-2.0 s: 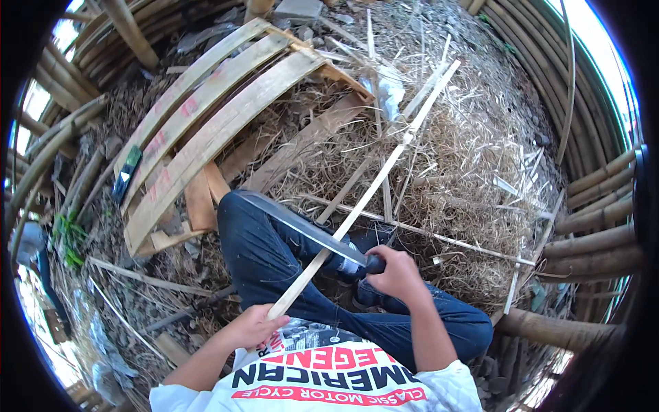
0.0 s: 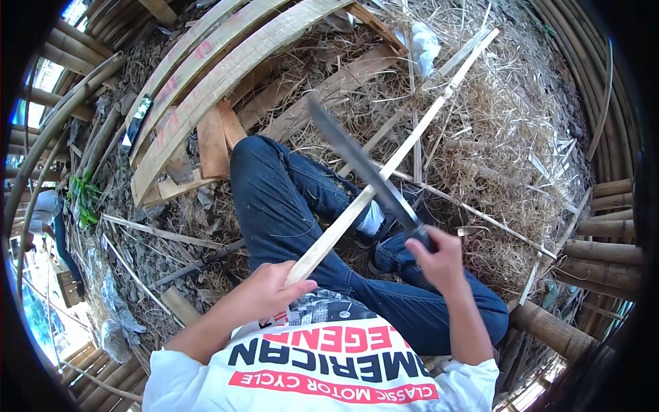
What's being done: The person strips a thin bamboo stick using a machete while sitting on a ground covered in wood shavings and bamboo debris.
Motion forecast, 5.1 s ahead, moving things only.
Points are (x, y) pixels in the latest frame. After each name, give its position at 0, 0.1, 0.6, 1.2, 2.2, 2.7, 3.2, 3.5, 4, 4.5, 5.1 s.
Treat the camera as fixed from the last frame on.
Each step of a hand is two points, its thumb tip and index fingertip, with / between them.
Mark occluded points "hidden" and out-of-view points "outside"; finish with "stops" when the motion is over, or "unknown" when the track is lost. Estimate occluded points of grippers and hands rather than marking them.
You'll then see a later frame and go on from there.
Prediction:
machete with black handle: (369, 173) (350, 187) (362, 172) (398, 165) (356, 178) (387, 159) (404, 157) (380, 174) (351, 191) (395, 204) (472, 176)
long thin bamboo stick: (393, 162) (392, 163) (394, 162) (393, 162) (407, 150) (417, 151) (419, 156) (413, 151) (362, 141) (417, 159) (484, 87)
left hand: (314, 282)/(301, 283) (314, 282)/(300, 280) (319, 292)/(306, 272) (317, 294)/(306, 270) (317, 286)/(312, 265) (319, 287)/(317, 274) (319, 296)/(318, 282) (310, 288)/(307, 276) (223, 324)/(216, 311) (255, 306)/(256, 288) (363, 160)/(369, 147)
right hand: (414, 232)/(421, 226) (400, 249)/(408, 235) (404, 244)/(410, 235) (405, 239)/(414, 235) (385, 262)/(403, 244) (414, 242)/(433, 222) (425, 241)/(437, 226) (420, 243)/(431, 229) (392, 277)/(408, 255) (416, 287)/(432, 266) (476, 239)/(480, 234)

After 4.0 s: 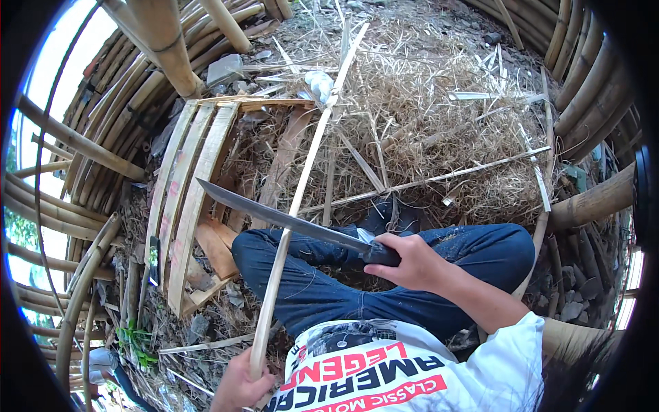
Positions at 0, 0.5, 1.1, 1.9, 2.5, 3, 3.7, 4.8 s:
machete with black handle: (299, 226) (328, 215) (388, 155) (358, 179) (344, 211) (358, 134) (370, 159) (318, 204)
long thin bamboo stick: (300, 191) (334, 176) (368, 84) (378, 111) (373, 135) (368, 137) (357, 157) (358, 151)
left hand: (269, 371)/(259, 362) (284, 343)/(280, 331) (316, 203)/(317, 192) (357, 246)/(351, 231) (368, 273)/(356, 260) (355, 284)/(345, 273) (336, 289)/(325, 275) (332, 280)/(321, 266)
right hand: (371, 268)/(376, 245) (394, 263)/(399, 240) (429, 195)/(436, 189) (411, 215)/(416, 199) (404, 237)/(406, 219) (380, 191)/(389, 191) (398, 222)/(406, 217) (392, 255)/(394, 230)

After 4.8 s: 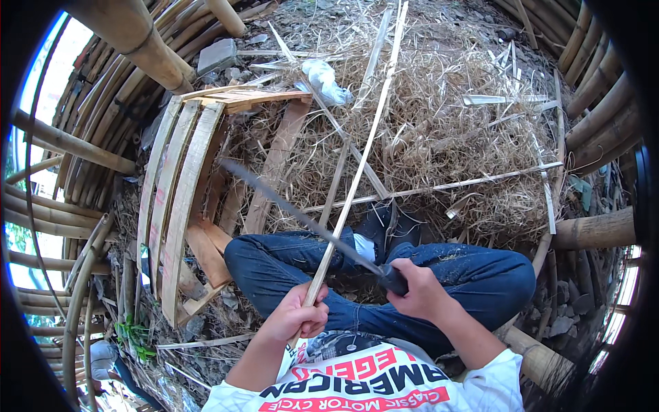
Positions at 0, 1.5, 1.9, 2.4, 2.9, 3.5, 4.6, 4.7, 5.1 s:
machete with black handle: (313, 226) (303, 229) (319, 223) (316, 183) (385, 124) (291, 257) (357, 183) (328, 239) (279, 213)
long thin bamboo stick: (360, 170) (355, 173) (357, 177) (357, 170) (362, 175) (352, 167) (348, 162) (337, 157) (335, 157)
left hand: (326, 314)/(315, 298) (313, 328)/(312, 299) (313, 326)/(310, 298) (317, 319)/(313, 298) (311, 332)/(308, 308) (290, 333)/(292, 310) (292, 321)/(289, 307) (279, 317)/(278, 302) (273, 316)/(273, 301)
right hand: (391, 284)/(395, 260) (387, 231)/(386, 216) (403, 221)/(401, 202) (397, 222)/(396, 209) (430, 179)/(434, 169) (366, 222)/(362, 209) (335, 230)/(338, 231) (338, 248)/(341, 247) (351, 257)/(350, 242)

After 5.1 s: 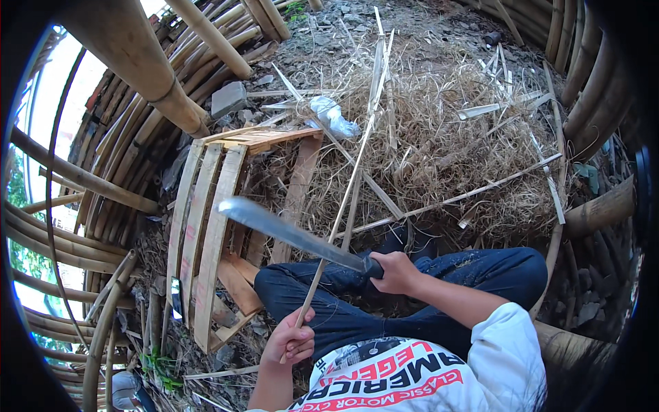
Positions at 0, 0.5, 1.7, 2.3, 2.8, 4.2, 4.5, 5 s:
machete with black handle: (305, 241) (351, 159) (346, 154) (303, 277) (393, 116) (324, 260) (395, 111) (397, 135)
long thin bamboo stick: (350, 185) (344, 183) (349, 175) (347, 171) (362, 172) (349, 168) (359, 172) (359, 173)
left hand: (307, 329)/(305, 317) (308, 346)/(303, 335) (299, 336)/(297, 325) (304, 335)/(290, 328) (321, 347)/(302, 335) (305, 338)/(287, 328) (301, 360)/(292, 344) (296, 359)/(290, 346)
right hand: (373, 274)/(371, 261) (408, 176)/(407, 169) (368, 214)/(371, 213) (377, 267)/(372, 253) (422, 158)/(426, 151) (394, 238)/(387, 228) (413, 157)/(417, 151) (395, 162)/(398, 165)

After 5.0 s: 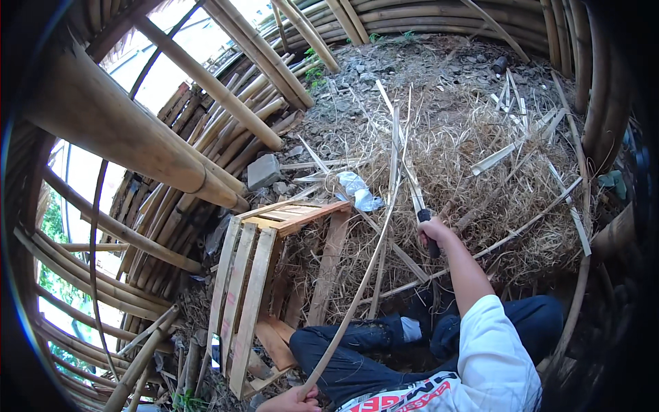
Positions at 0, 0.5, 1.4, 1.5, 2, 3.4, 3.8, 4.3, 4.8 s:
machete with black handle: (417, 201) (396, 218) (400, 186) (414, 172) (421, 201) (356, 281) (411, 171) (421, 178) (433, 201)
long thin bamboo stick: (378, 247) (363, 241) (365, 252) (369, 252) (368, 250) (369, 250) (373, 243) (381, 239) (395, 244)
left hand: (316, 408)/(312, 397) (313, 403)/(302, 391) outside/(303, 406) outside/(312, 409) outside/(300, 398) outside/(292, 408) outside/(293, 399) (303, 405)/(302, 393) (306, 403)/(302, 396)
right hand: (417, 228)/(421, 230) (403, 252)/(408, 255) (435, 223)/(439, 218) (426, 202)/(438, 201) (428, 225)/(430, 227) (421, 254)/(410, 252) (427, 203)/(432, 201) (440, 215)/(445, 211) (456, 240)/(459, 233)

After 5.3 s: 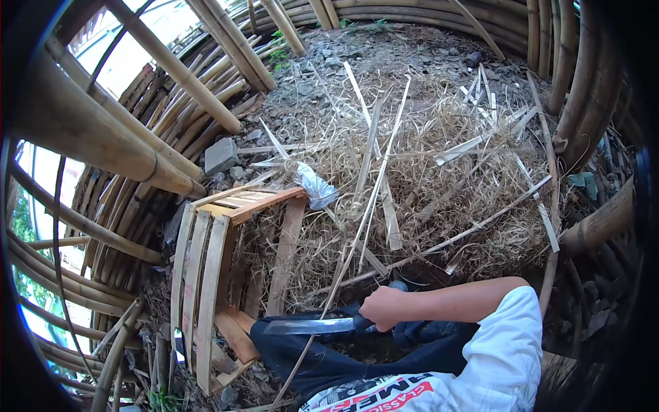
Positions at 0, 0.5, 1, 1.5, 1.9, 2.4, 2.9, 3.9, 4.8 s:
machete with black handle: (327, 325) (421, 181) (340, 231) (316, 325) (313, 338) (334, 301) (333, 322) (334, 318) (299, 383)
long thin bamboo stick: (352, 247) (348, 252) (340, 244) (345, 260) (342, 278) (348, 294) (355, 301) (354, 308) (355, 322)
left hand: (272, 404)/(266, 402) (272, 409)/outside (291, 381)/(283, 393) (317, 390)/(305, 390) (321, 402)/(314, 395) outside/(323, 398) (342, 411)/(328, 400) (339, 411)/(325, 401) (342, 408)/(341, 390)
right hand: (383, 318)/(381, 312) (447, 210)/(452, 205) (364, 270)/(368, 271) (387, 328)/(377, 320) (379, 348)/(378, 337) (394, 327)/(399, 319) (401, 334)/(403, 325) (401, 329)/(404, 323) (344, 398)/(371, 381)

